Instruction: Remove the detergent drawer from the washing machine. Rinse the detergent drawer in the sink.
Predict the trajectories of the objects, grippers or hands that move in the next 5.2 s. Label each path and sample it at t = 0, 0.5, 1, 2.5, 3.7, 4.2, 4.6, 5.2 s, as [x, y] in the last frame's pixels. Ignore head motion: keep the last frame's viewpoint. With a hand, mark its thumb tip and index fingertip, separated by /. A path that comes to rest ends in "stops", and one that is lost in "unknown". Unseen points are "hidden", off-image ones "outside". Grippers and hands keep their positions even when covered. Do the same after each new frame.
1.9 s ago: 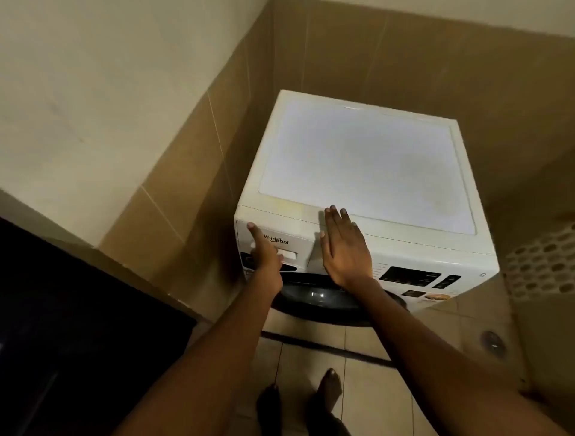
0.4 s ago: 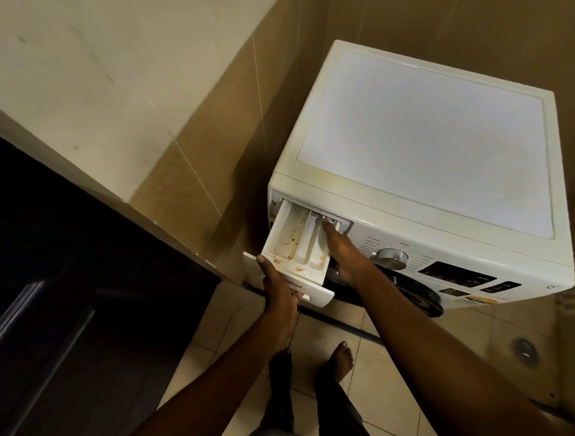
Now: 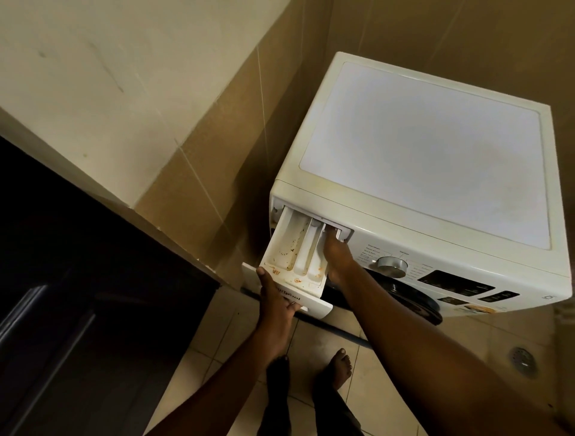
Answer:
white plastic detergent drawer: [296, 255] [270, 283] [335, 313] outside outside outside outside outside
left hand: [264, 270]/[275, 266] [213, 292]/[234, 286] [271, 264]/[303, 280] outside outside outside outside outside
right hand: [329, 221]/[327, 241] [306, 269]/[289, 277] [423, 306]/[409, 308] unknown

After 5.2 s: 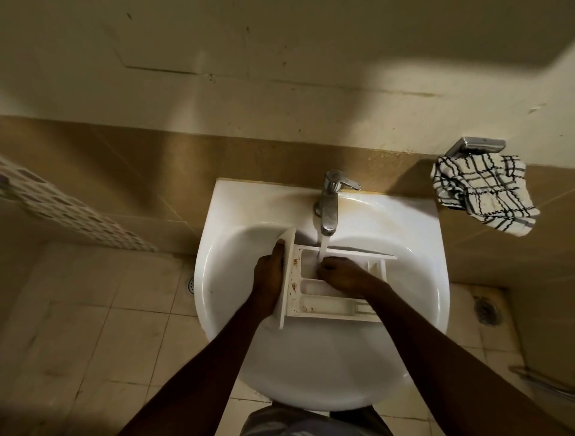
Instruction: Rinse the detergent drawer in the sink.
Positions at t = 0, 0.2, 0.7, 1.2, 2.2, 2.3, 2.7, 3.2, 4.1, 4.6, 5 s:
white plastic detergent drawer: [329, 286] [330, 286] [332, 284] [330, 285] [331, 284] [336, 284] [337, 284] [338, 284] [360, 282] stops
left hand: [281, 243]/[295, 264] [280, 243]/[296, 262] [279, 244]/[294, 261] [279, 244]/[294, 262] [279, 243]/[293, 264] [279, 244]/[295, 263] [280, 243]/[295, 262] [279, 244]/[295, 262] [298, 248]/[319, 260] stops
right hand: [315, 271]/[314, 273] [299, 266]/[299, 268] [306, 268]/[302, 271] [325, 271]/[324, 278] [337, 268]/[338, 278] [306, 270]/[306, 280] [299, 268]/[304, 241] [301, 271]/[311, 241] [312, 266]/[318, 238] [310, 260]/[316, 235] [312, 295]/[313, 269]

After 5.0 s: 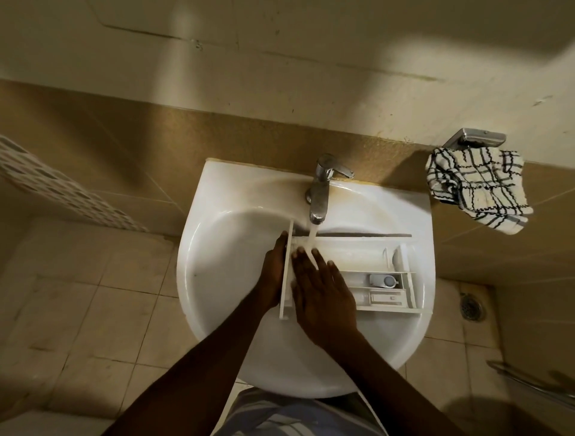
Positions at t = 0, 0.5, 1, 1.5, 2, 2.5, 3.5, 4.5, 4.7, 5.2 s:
white plastic detergent drawer: [347, 273] [348, 276] [349, 275] [349, 275] [350, 276] [329, 275] [311, 262] stops
left hand: [286, 235]/[305, 247] [286, 235]/[305, 247] [287, 234]/[305, 247] [288, 234]/[305, 244] [287, 236]/[306, 246] [281, 230]/[297, 245] [260, 223]/[273, 237] [259, 226]/[272, 242] [258, 224]/[269, 248] [262, 222]/[272, 244]
right hand: [297, 283]/[300, 256] [297, 309]/[299, 276] [297, 291]/[303, 259] [297, 269]/[304, 240] [300, 255]/[310, 229] [330, 287]/[340, 250] [297, 263]/[285, 225] [302, 258]/[294, 233] [338, 264]/[325, 231] [326, 266]/[306, 231]

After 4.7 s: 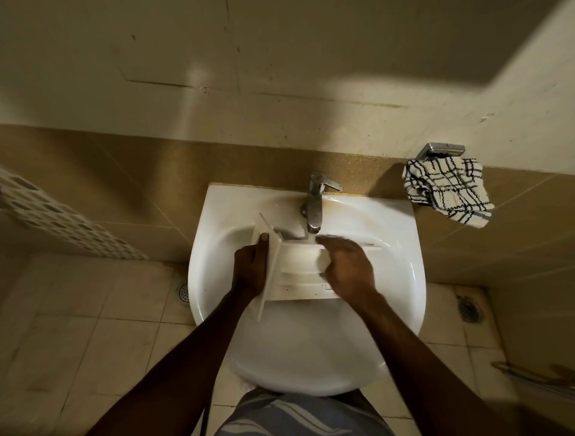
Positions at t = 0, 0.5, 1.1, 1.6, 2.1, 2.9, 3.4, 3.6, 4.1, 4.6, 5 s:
white plastic detergent drawer: [310, 270] [311, 270] [313, 270] [315, 271] [310, 281] stops
left hand: [261, 237]/[272, 258] [264, 235]/[275, 255] [263, 235]/[273, 258] [258, 254]/[269, 255] [261, 260]/[280, 264] [259, 269]/[269, 264] stops
right hand: [336, 268]/[321, 240] [325, 271]/[305, 241] [348, 254]/[333, 241] [365, 244]/[366, 256] [366, 276]/[367, 277] [341, 277]/[344, 258] [345, 253]/[342, 253] [309, 256]/[310, 256] [326, 264]/[332, 259] [336, 250]/[342, 249] [340, 256]/[342, 257]

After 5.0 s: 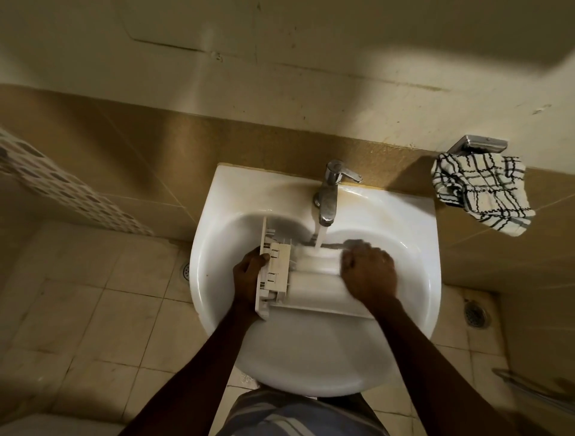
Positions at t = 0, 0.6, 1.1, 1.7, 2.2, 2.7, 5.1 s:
white plastic detergent drawer: [316, 279] [315, 278] [314, 279] [338, 278] [365, 270] [365, 271] [368, 277]
left hand: [266, 257]/[271, 253] [263, 258]/[268, 255] [268, 256]/[270, 252] [295, 243]/[309, 257] [305, 240]/[321, 245] [298, 242]/[319, 247] [287, 254]/[309, 248]
right hand: [351, 252]/[353, 252] [341, 257]/[347, 251] [340, 260]/[348, 246] [375, 248]/[389, 241] [310, 273]/[308, 247] [305, 284]/[301, 262] [306, 260]/[297, 238]

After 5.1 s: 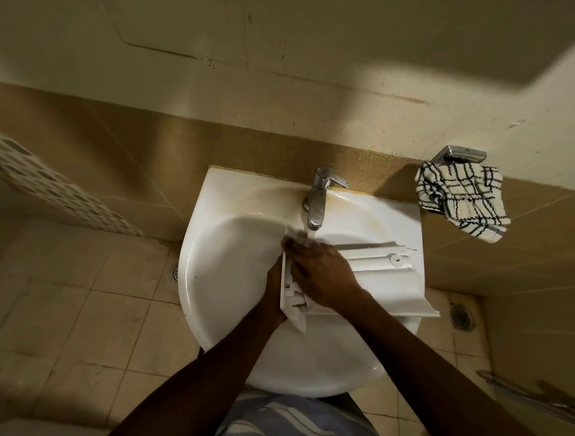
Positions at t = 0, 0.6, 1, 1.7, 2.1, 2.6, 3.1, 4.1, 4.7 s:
white plastic detergent drawer: [355, 280] [354, 283] [356, 282] [310, 287] [299, 283] [297, 280] [297, 272] [301, 275] [289, 291]
left hand: [276, 257]/[298, 251] [294, 251]/[306, 263] [286, 247]/[315, 252] [264, 252]/[273, 257] [252, 251]/[258, 250] [256, 248]/[253, 240] [255, 215]/[273, 235] [261, 227]/[263, 241] [252, 243]/[242, 258]
right hand: [294, 263]/[286, 242] [295, 244]/[288, 224] [301, 253]/[303, 228] [313, 252]/[315, 252] [334, 256]/[338, 255] [339, 250]/[340, 248] [325, 238]/[325, 248] [304, 273]/[320, 280] [308, 288]/[319, 289]

